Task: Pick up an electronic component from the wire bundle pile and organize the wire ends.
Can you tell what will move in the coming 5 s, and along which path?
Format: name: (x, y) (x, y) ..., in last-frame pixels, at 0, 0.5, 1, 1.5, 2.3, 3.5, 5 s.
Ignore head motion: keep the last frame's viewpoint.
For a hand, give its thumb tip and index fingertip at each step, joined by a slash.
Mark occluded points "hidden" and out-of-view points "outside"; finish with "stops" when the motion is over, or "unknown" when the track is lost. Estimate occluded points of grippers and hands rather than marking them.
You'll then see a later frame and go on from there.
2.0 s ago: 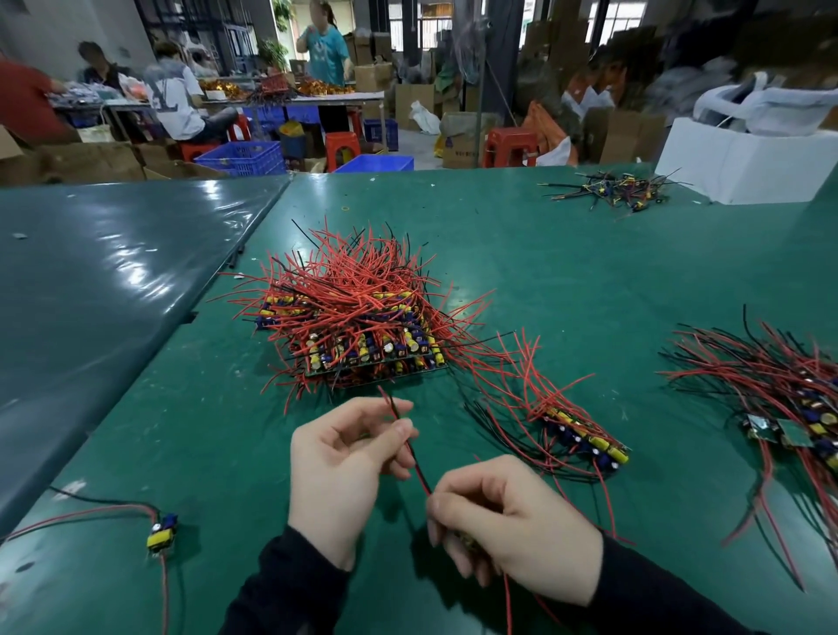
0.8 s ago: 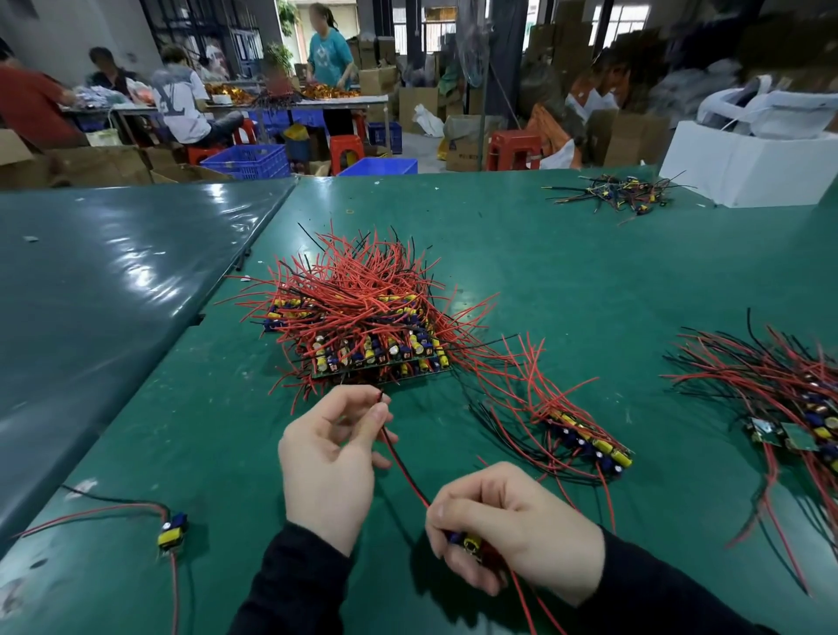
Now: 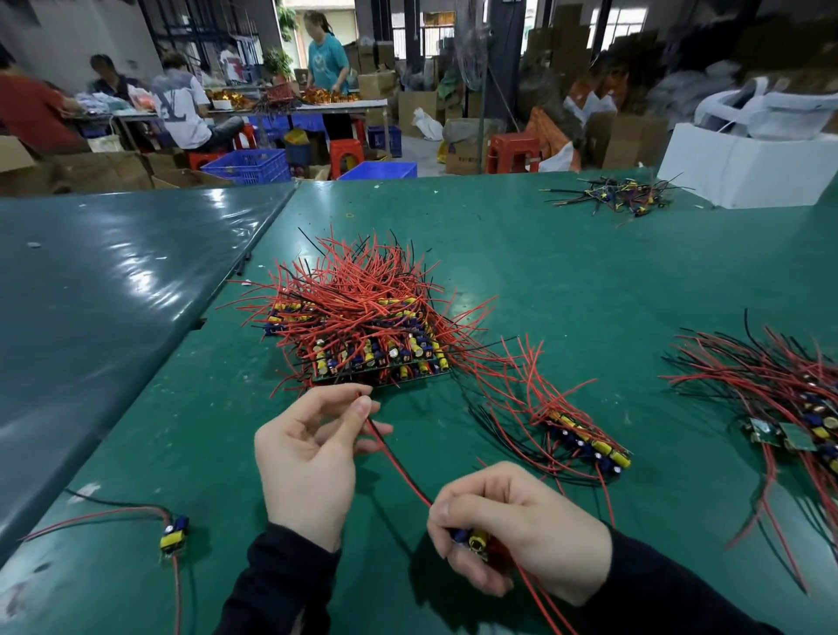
small circuit board with red and black wires: (475, 541) (478, 500) (496, 526) (473, 528) (472, 539) (480, 524) (492, 428)
left hand: (363, 400)/(369, 393) (467, 453)/(479, 447) (396, 425)/(412, 408) (407, 404)/(415, 400) (382, 394)/(398, 412) (354, 386)/(331, 428) (509, 484)/(507, 501)
right hand: (427, 508)/(438, 549) (443, 463)/(442, 502) (441, 489)/(465, 530) (433, 491)/(439, 539) (427, 499)/(440, 547) (433, 508)/(446, 545) (466, 479)/(467, 430)

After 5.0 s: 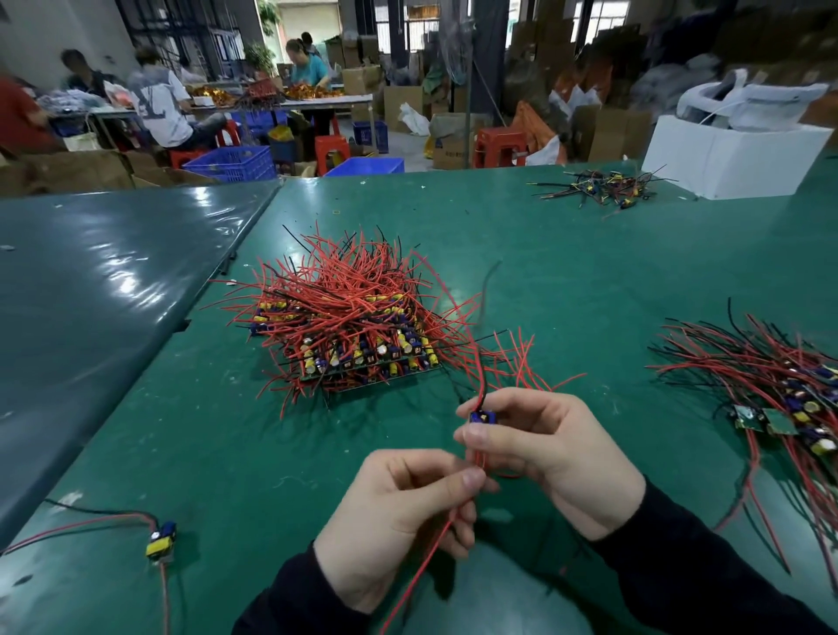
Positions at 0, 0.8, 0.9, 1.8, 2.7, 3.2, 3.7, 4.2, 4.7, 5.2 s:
small circuit board with red and black wires: (482, 423) (478, 426) (478, 423) (491, 405) (512, 385) (500, 400) (498, 411) (555, 354) (526, 385) (513, 399)
left hand: (499, 479)/(498, 495) (448, 444)/(449, 467) (450, 439)/(454, 462) (435, 441)/(455, 450) (413, 443)/(436, 451) (407, 445)/(434, 448) (408, 444)/(426, 452) (386, 424)/(406, 434) (461, 479)/(491, 490) (493, 511)/(515, 532)
right hand: (457, 476)/(457, 426) (467, 435)/(479, 418) (470, 431)/(479, 413) (494, 413)/(502, 396) (517, 386)/(523, 373) (511, 410)/(518, 386) (503, 428)/(516, 397) (562, 346)/(568, 337) (529, 373)/(529, 362) (510, 385)/(506, 383)

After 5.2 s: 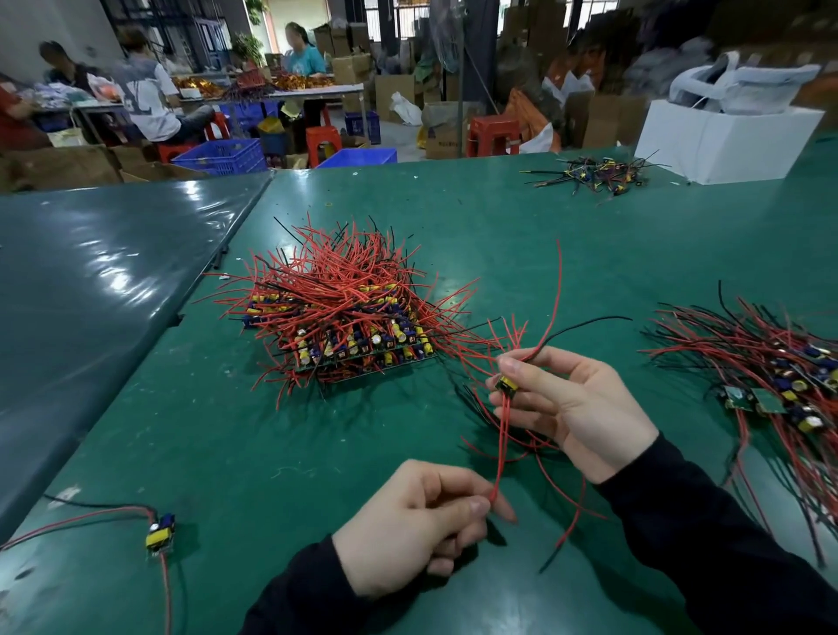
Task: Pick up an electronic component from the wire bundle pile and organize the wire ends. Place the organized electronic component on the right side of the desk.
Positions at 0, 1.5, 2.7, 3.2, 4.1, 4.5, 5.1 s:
small circuit board with red and black wires: (507, 385) (545, 352) (548, 356) (510, 496) (725, 300) hidden hidden
strip of wired circuit boards: (554, 418) (554, 418) (554, 418) (554, 418) (554, 418) (554, 418) (484, 410)
left hand: (488, 495)/(510, 514) (478, 498)/(498, 500) (527, 510)/(526, 526) (470, 425)/(476, 419) (390, 388)/(424, 386) (410, 417)/(429, 415) (408, 409)/(405, 389)
right hand: (503, 371)/(499, 369) (545, 338)/(540, 336) (542, 333)/(521, 340) (467, 463)/(463, 500) (782, 329)/(757, 364) (787, 337)/(813, 337) (489, 422)/(492, 424)

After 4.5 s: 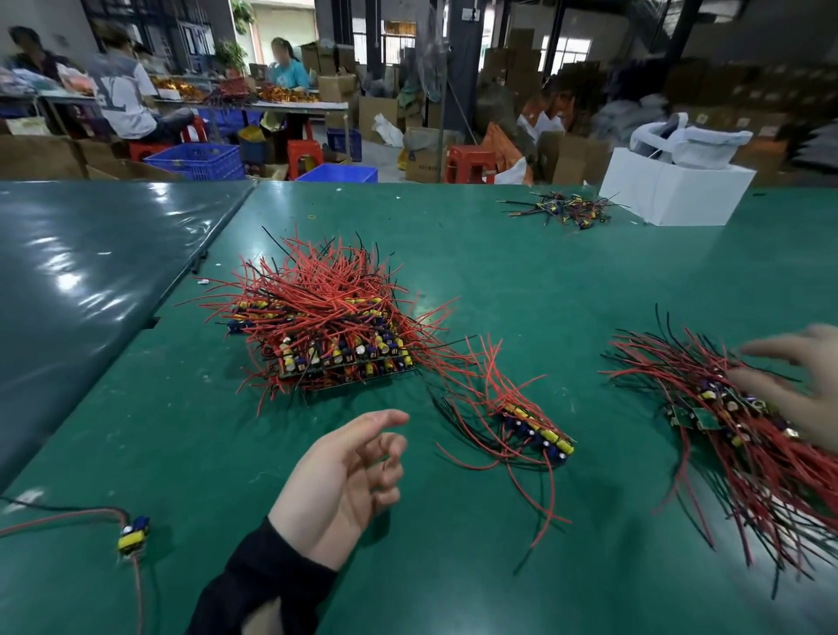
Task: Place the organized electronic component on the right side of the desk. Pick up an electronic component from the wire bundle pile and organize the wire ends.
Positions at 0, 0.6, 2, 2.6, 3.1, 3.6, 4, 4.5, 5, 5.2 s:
strip of wired circuit boards: (537, 432) (467, 417) (490, 466) (523, 442) stops
small circuit board with red and black wires: hidden hidden (449, 461) (320, 391) (424, 475) (439, 479) (462, 425) (456, 432) (451, 443) (447, 446)
left hand: (394, 423)/(411, 422) (390, 417)/(388, 398) (457, 442)/(482, 465) (325, 379)/(347, 393) (442, 491)/(444, 484) (439, 501)/(441, 430) (345, 384)/(410, 384) (442, 438)/(452, 418) (438, 434)/(439, 426) (430, 433)/(434, 429)
right hand: (718, 363)/(739, 364) (464, 431)/(468, 433) (465, 456)/(451, 474) (493, 430)/(512, 442) (435, 490)/(412, 437) (439, 484)/(442, 492) (464, 426)/(454, 456) (449, 442)/(440, 454) (441, 450)/(443, 468) (441, 455)/(440, 473)

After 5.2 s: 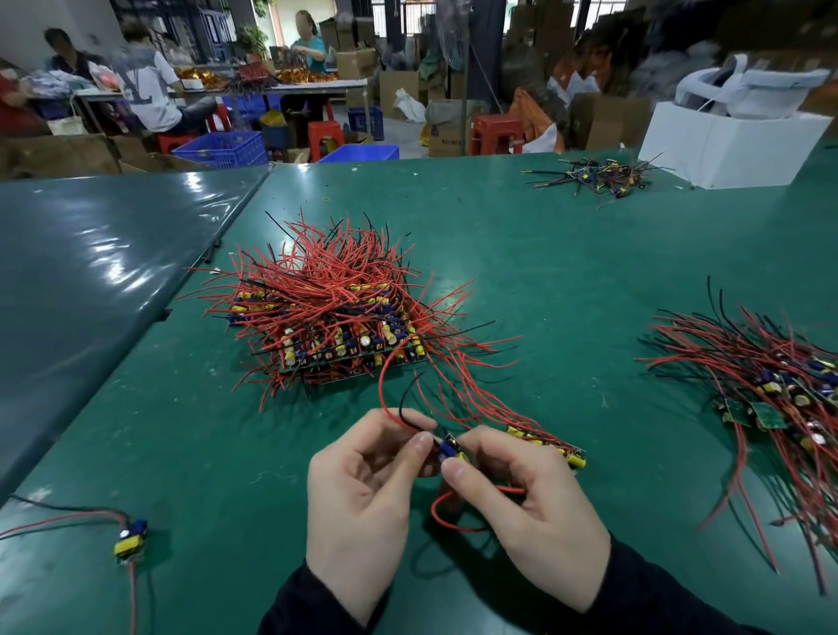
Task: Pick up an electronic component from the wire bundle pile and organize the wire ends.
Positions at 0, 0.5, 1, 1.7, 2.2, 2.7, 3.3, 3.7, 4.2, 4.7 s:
small circuit board with red and black wires: (452, 450) (453, 455) (457, 527) (496, 548) (494, 531) (481, 533) (482, 558) (486, 562) (494, 567) (481, 545)
left hand: (433, 435)/(437, 432) (439, 449)/(445, 443) (429, 499)/(429, 452) (454, 510)/(454, 489) (424, 457)/(449, 431) (435, 452)/(442, 444) (407, 430)/(417, 421) (391, 428)/(409, 419) (386, 421)/(405, 410) (402, 423)/(411, 397)
right hand: (444, 462)/(444, 481) (444, 463)/(448, 485) (450, 493)/(427, 511) (434, 502)/(465, 556) (437, 490)/(464, 539) (431, 505)/(461, 549) (424, 523)/(455, 571) (424, 525)/(458, 570) (428, 530)/(466, 577) (429, 508)/(455, 559)

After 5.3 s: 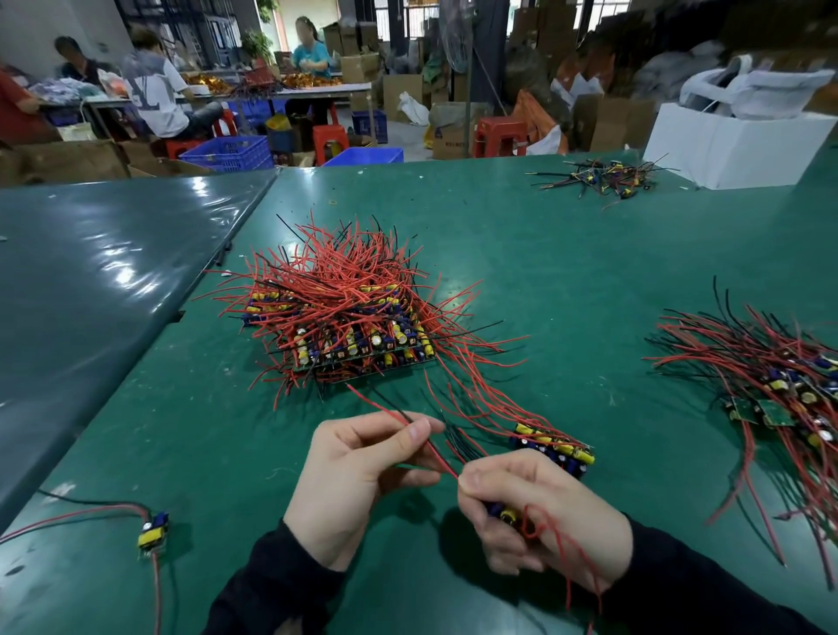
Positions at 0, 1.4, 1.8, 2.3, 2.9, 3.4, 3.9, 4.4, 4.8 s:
small circuit board with red and black wires: (504, 513) (498, 520) (491, 525) (489, 451) (504, 444) (504, 422) (504, 426) (504, 436) (510, 434)
left hand: (432, 434)/(443, 441) (370, 398)/(379, 419) (370, 401)/(362, 429) (492, 470)/(487, 458) (493, 482)/(496, 486) (480, 464)/(481, 460) (488, 481)/(503, 492) (497, 487)/(514, 493) (508, 483)/(511, 486)
right hand: (455, 478)/(482, 524) (444, 499)/(472, 542) (436, 503)/(468, 536) (467, 440)/(469, 439) (498, 422)/(489, 420) (510, 433)/(499, 405) (529, 445)/(504, 408) (529, 451)/(507, 415) (513, 429)/(513, 410)

